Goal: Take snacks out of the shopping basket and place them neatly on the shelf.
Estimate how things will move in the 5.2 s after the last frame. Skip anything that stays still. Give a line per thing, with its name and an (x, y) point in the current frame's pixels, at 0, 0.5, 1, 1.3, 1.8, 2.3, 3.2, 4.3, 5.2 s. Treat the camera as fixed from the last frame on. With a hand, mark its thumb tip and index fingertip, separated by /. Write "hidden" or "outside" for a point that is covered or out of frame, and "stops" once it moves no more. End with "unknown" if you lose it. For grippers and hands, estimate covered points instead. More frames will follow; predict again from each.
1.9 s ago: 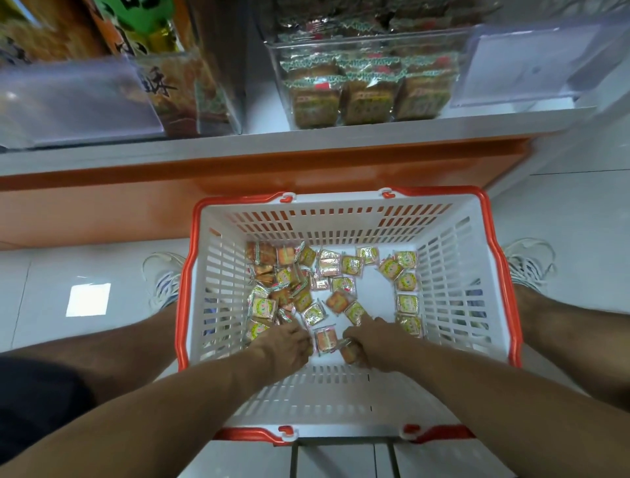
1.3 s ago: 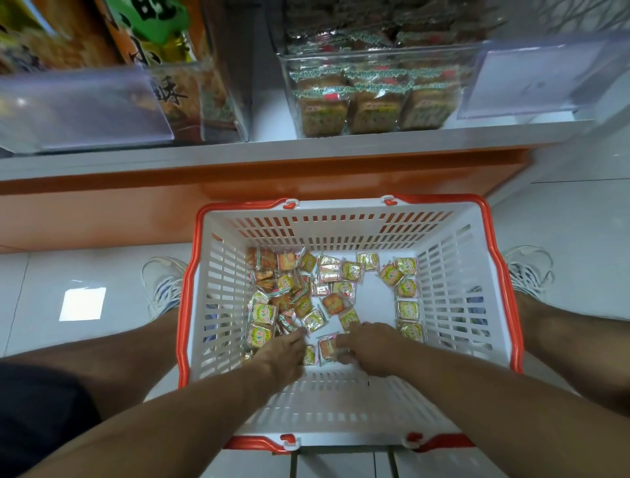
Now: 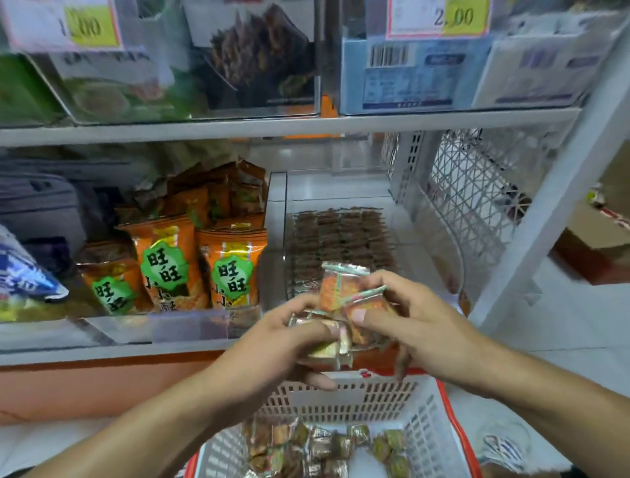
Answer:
bunch of small wrapped snacks: (356, 301) (329, 326) (349, 321) (348, 320) (366, 306) (377, 284) (385, 307) (376, 307) (395, 273)
bunch of small wrapped snacks: (321, 341) (315, 360) (316, 360) (325, 361) (325, 338) (331, 317) (329, 320) (342, 351) (344, 338)
left hand: (341, 328)/(350, 307) (334, 288)/(360, 329) (341, 328)/(356, 336) (323, 294)/(362, 324) (358, 332)/(368, 324) (355, 326)/(352, 322) (358, 328)/(342, 325) (353, 329)/(354, 332) (346, 312)/(350, 319)
right hand: (350, 310)/(349, 298) (352, 346)/(337, 314) (344, 331)/(342, 302) (341, 331)/(353, 299) (374, 322)/(354, 296) (392, 282)/(376, 276) (385, 313)/(369, 296) (378, 314)/(362, 296) (403, 299)/(391, 279)

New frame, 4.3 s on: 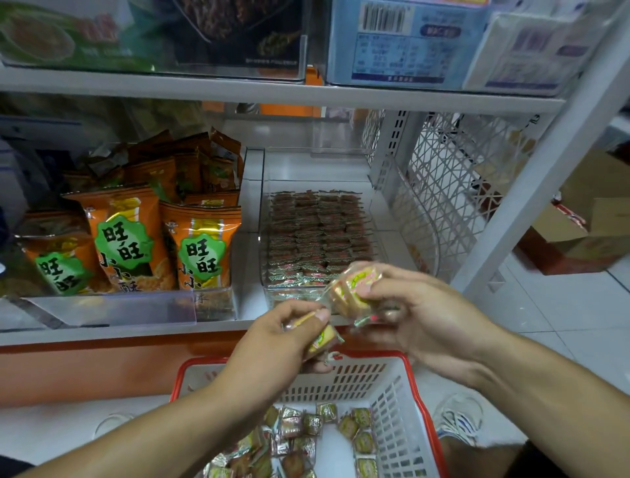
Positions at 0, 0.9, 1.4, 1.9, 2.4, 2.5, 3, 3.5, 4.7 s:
bunch of small wrapped snacks: (354, 292) (372, 258) (379, 264) (381, 269) (380, 271) (381, 271) (388, 273) (387, 274) hidden
bunch of small wrapped snacks: (317, 335) (319, 323) (322, 325) (322, 320) (323, 322) (323, 322) (316, 317) (317, 314) (302, 299)
left hand: (330, 313)/(330, 316) (322, 296)/(326, 303) (325, 298)/(327, 304) (325, 296)/(326, 303) (327, 297)/(328, 305) (326, 296)/(327, 304) (321, 290)/(319, 293) (319, 289)/(317, 292) (317, 272)/(317, 284)
right hand: (356, 299)/(340, 280) (378, 284)/(368, 264) (387, 276)/(372, 269) (380, 281)/(376, 274) (390, 276)/(381, 276) (386, 282)/(385, 280) (398, 272)/(386, 270) (382, 286)/(384, 282) (306, 298)/(304, 275)

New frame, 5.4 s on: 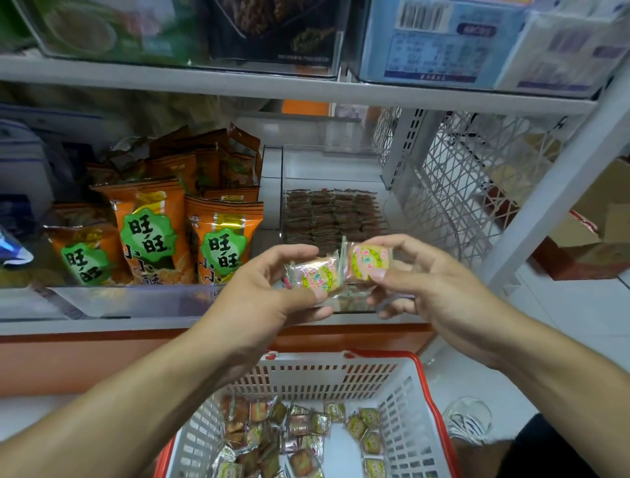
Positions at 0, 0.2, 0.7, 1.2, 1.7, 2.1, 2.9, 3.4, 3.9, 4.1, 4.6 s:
bunch of small wrapped snacks: (335, 270) (334, 284) (344, 281) (347, 273) (366, 260) (392, 184) (377, 200) (380, 204) stops
left hand: (326, 301)/(324, 255) (328, 311)/(322, 250) (322, 313)/(332, 235) (328, 287)/(332, 254) (361, 271)/(353, 243) (358, 291)/(355, 226) (356, 303)/(360, 243) (343, 302)/(357, 246) (269, 465)/(299, 423) outside/(257, 461) outside/(244, 463)
right hand: (372, 277)/(359, 250) (360, 301)/(345, 259) (359, 298)/(342, 274) (369, 279)/(340, 271) (357, 285)/(359, 246) (396, 197)/(397, 190) (389, 204)/(385, 201) (383, 202)/(373, 200) (325, 466)/(323, 461) outside outside/(322, 466)

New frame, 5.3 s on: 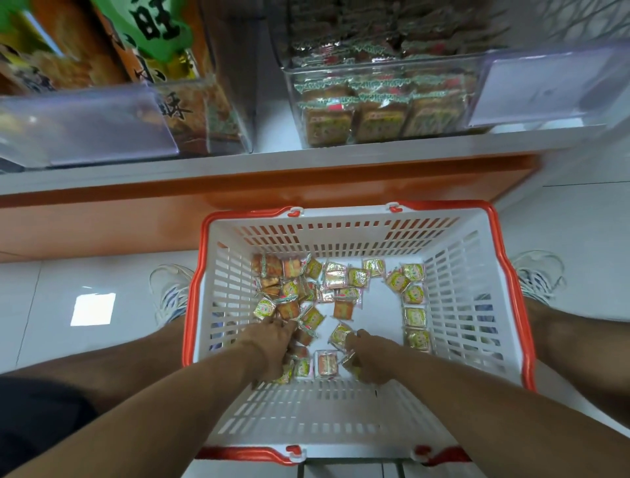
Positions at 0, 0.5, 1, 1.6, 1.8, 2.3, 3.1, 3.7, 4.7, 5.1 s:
bunch of small wrapped snacks: (354, 361) (356, 304) (527, 124) (547, 17) (537, 44) (583, 1) (605, 33) outside (504, 44) (482, 105)
bunch of small wrapped snacks: (287, 343) (293, 303) (344, 90) (344, 23) (353, 84) (363, 85) (370, 101) outside (357, 102) (367, 131)
left hand: (280, 359)/(291, 328) (310, 303)/(311, 297) (406, 53)/(446, 43) unknown
right hand: (357, 369)/(351, 344) (379, 319)/(364, 299) (453, 162)/(399, 143) (467, 16)/(372, 33) (484, 15)/(412, 41) outside/(435, 79) (482, 52)/(470, 22) outside (564, 35)/(442, 6) (525, 124)/(437, 51)

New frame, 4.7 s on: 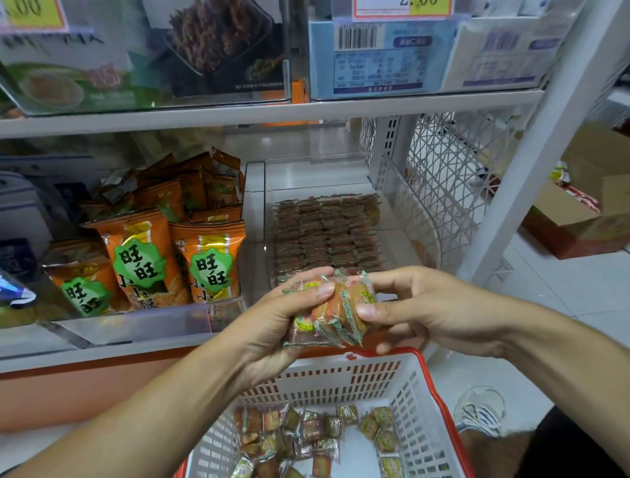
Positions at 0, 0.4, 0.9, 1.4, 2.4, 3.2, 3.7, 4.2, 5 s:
bunch of small wrapped snacks: (352, 306) (354, 321) (385, 244) (366, 210) (357, 215) stops
bunch of small wrapped snacks: (307, 317) (312, 329) (324, 308) (321, 285) (309, 279) (315, 275) (329, 267) (320, 279) (319, 266)
left hand: (336, 295)/(335, 274) (347, 305)/(342, 287) (348, 285)/(339, 270) (347, 265)/(332, 249) (291, 219)/(334, 250) (305, 255)/(330, 246) (301, 261)/(318, 244) (334, 294)/(325, 253) (299, 266)/(276, 244)
right hand: (357, 315)/(330, 295) (362, 334)/(334, 302) (372, 264)/(373, 230) (374, 211)/(367, 200) (296, 304)/(289, 251) (329, 271)/(324, 251) (336, 273)/(329, 249) (331, 301)/(323, 290) (344, 289)/(327, 247)

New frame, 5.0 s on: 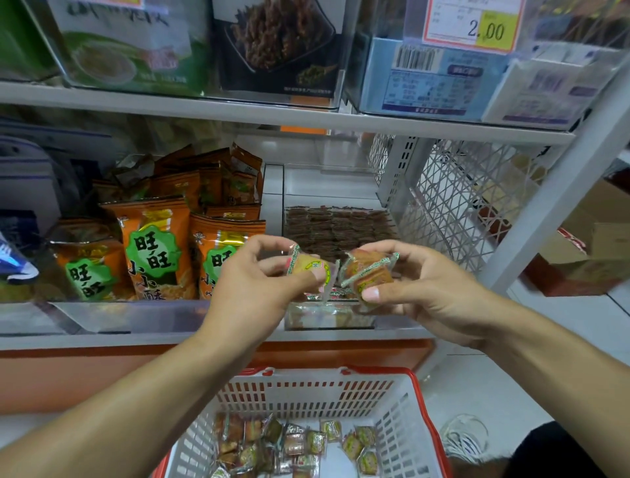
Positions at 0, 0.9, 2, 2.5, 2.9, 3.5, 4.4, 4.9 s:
bunch of small wrapped snacks: (340, 276) (337, 319) (379, 235) (387, 244) (386, 244) (391, 249) (391, 249) hidden
left hand: (319, 274)/(297, 248) (343, 253)/(377, 308) (352, 242)/(358, 246) (355, 347)/(357, 276) (354, 347)/(357, 276) (347, 365)/(348, 281) outside/(267, 454) outside/(269, 465)
right hand: (367, 303)/(353, 258) (337, 344)/(321, 266) (375, 253)/(374, 204) (390, 248)/(383, 227) (392, 251)/(387, 223) (396, 283)/(401, 295) outside/(297, 432) outside/(290, 444)

